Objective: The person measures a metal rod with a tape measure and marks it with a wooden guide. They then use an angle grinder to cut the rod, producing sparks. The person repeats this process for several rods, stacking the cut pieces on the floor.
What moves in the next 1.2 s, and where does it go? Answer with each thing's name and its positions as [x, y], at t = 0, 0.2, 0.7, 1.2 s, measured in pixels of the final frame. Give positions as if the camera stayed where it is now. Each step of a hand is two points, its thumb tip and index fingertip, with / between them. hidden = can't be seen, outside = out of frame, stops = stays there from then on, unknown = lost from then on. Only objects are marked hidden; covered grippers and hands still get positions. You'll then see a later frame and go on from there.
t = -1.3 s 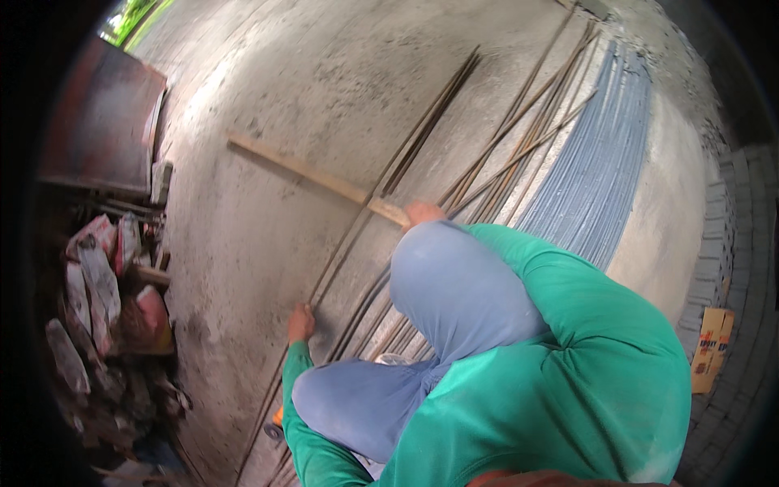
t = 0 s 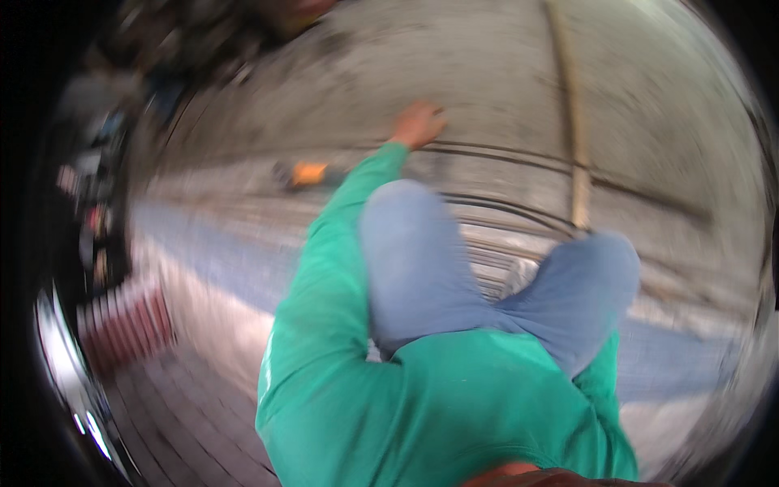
orange and black angle grinder: [310, 175] [310, 175] [309, 176] [310, 145]
left hand: [437, 122]/[432, 111] [359, 116]/[353, 114] [335, 161]/[329, 190] [340, 148]/[333, 155]
right hand: [601, 222]/[606, 220] [616, 212]/[619, 210] [644, 205]/[643, 201] [647, 201]/[644, 194]

